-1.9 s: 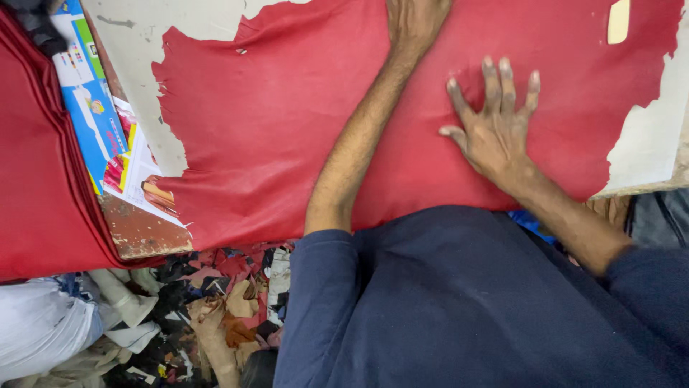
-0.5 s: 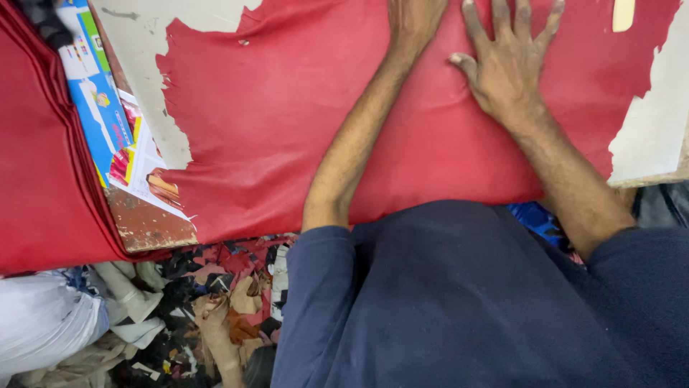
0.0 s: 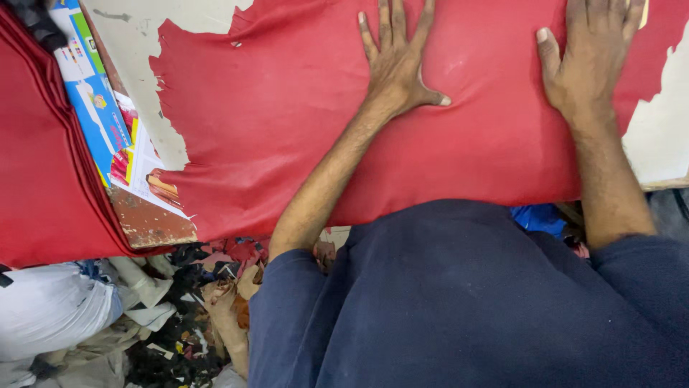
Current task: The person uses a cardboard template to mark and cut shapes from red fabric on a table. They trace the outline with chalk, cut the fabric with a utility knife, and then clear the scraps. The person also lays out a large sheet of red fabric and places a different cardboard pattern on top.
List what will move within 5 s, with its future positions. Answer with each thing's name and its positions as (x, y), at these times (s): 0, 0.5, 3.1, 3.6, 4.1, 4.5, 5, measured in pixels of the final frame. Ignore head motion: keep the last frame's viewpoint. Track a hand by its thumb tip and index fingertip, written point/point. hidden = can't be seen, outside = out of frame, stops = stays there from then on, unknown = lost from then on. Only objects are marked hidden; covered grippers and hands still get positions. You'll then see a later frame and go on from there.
large red leather sheet: (415, 124) (415, 124) (415, 124) (415, 124) (375, 111) (370, 114) (386, 102)
left hand: (447, 98)/outside (452, 68)/outside unknown
right hand: (547, 42)/outside (542, 48)/(573, 5) (482, 61)/(518, 1) unknown

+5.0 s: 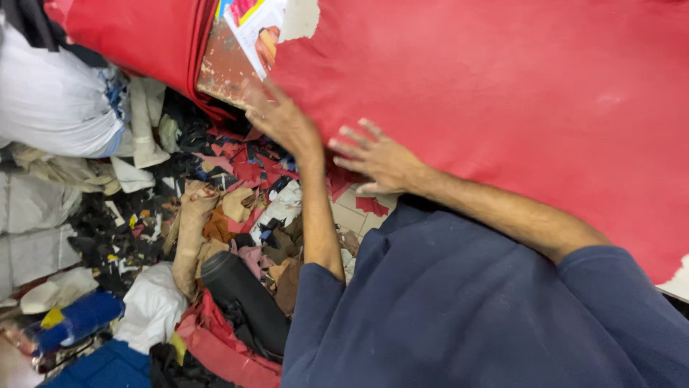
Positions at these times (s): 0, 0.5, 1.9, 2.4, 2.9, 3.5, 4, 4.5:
plain white cardboard template: hidden hidden hidden hidden hidden (570, 85) (602, 44) (627, 25)
left hand: (290, 96)/(263, 70) (367, 5)/outside unknown
right hand: (358, 191)/(335, 155) (538, 101)/(580, 51) unknown

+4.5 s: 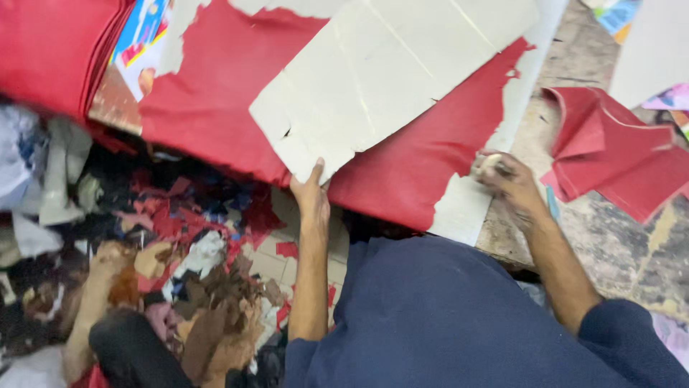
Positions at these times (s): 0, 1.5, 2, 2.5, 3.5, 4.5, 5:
yellow tailor's chalk: (490, 164) outside hidden hidden (391, 153) (384, 117) (373, 69)
plain white cardboard template: (393, 70) (530, 118) stops
cardboard template with pink Solero print on one side: (657, 48) outside (647, 98) (454, 68) (345, 118) (354, 120) (363, 121)
left hand: (323, 161)/(311, 150) (465, 230)/(478, 213) (513, 222)/(530, 194) (337, 118)/(368, 90) (340, 185)/(322, 163) (377, 215)/(384, 182) (380, 223)/(388, 186)
right hand: (486, 171)/(481, 155) outside outside outside/(573, 9) (395, 160)/(399, 145) (389, 126)/(392, 111) (379, 76)/(379, 63)

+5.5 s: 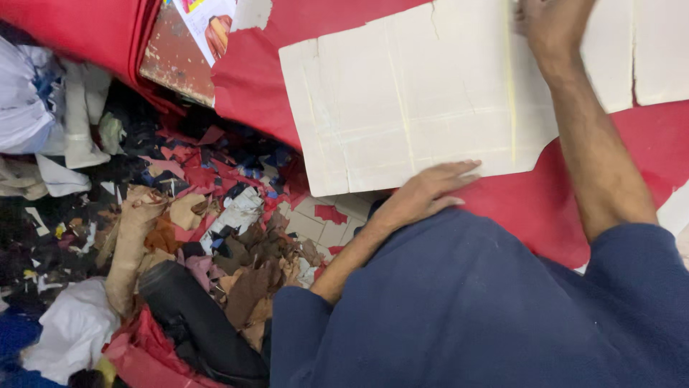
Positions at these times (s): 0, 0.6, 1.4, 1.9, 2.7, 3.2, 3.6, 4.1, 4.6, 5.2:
yellow tailor's chalk: (480, 99) (454, 168) (443, 136) (427, 74) (673, 135) outside hidden hidden hidden hidden
cardboard template with pink Solero print on one side: (458, 92) (483, 105) (485, 104) (492, 94) (488, 77) (483, 70) (508, 132) (489, 125) (387, 105) (420, 74)
left hand: (461, 208)/(475, 174) (406, 191)/(416, 172) (406, 190)/(426, 176) (411, 191)/(427, 176) (403, 182)/(407, 160) (390, 153)/(399, 136) (441, 225)/(447, 212) (424, 221)/(429, 203) (308, 130)/(318, 114) (335, 99)/(344, 93)
right hand: outside/(533, 7) (459, 176)/(463, 158) (448, 142)/(453, 127) (429, 79)/(433, 64) (654, 150)/(675, 137) (630, 211)/(652, 203) (538, 191)/(502, 154) (493, 158)/(481, 127) (429, 160)/(439, 142) (449, 178)/(474, 165)

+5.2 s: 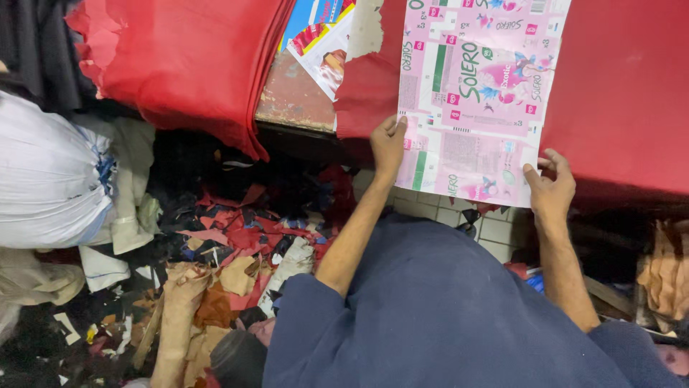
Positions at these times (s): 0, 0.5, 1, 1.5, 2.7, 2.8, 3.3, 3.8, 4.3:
cardboard template with pink Solero print on one side: (481, 81) (480, 89) (473, 93) (469, 92) (415, 76) (402, 60) (374, 58) (384, 62) (401, 70)
left hand: (404, 120)/(409, 115) (407, 120)/(398, 109) (399, 122)/(389, 110) (399, 124)/(387, 104) (405, 70)/(403, 35) (399, 81)/(392, 49) (371, 120)/(363, 99) (375, 111)/(369, 93) (408, 71)/(399, 38)
right hand: (527, 168)/(547, 151) (524, 166)/(540, 149) (513, 172)/(531, 155) (507, 174)/(527, 158) (440, 116)/(459, 65) (416, 116)/(432, 60) (373, 126)/(380, 68) (383, 122)/(390, 69) (425, 123)/(434, 72)

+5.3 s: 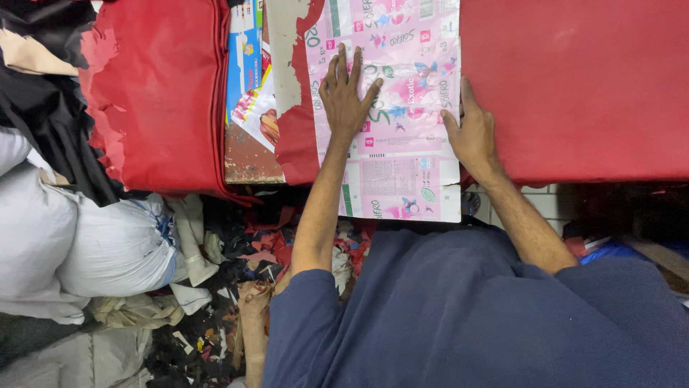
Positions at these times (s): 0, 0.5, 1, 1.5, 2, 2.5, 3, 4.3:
cardboard template with pink Solero print on one side: (390, 86) (359, 83) (344, 85) (353, 82) (374, 80) (392, 82) (398, 78) (404, 66)
left hand: (381, 82)/(357, 50) (371, 87)/(353, 51) (363, 111)/(355, 82) (360, 67)/(387, 17) (366, 86)/(401, 12) (378, 84)/(406, 5) (412, 79)/(397, 38) (418, 76)/(397, 31)
right hand: (444, 114)/(465, 77) (377, 135)/(366, 99) (342, 145)/(331, 110) (360, 127)/(358, 92) (405, 112)/(411, 77) (438, 129)/(447, 96) (454, 123)/(464, 93) (478, 130)/(483, 99)

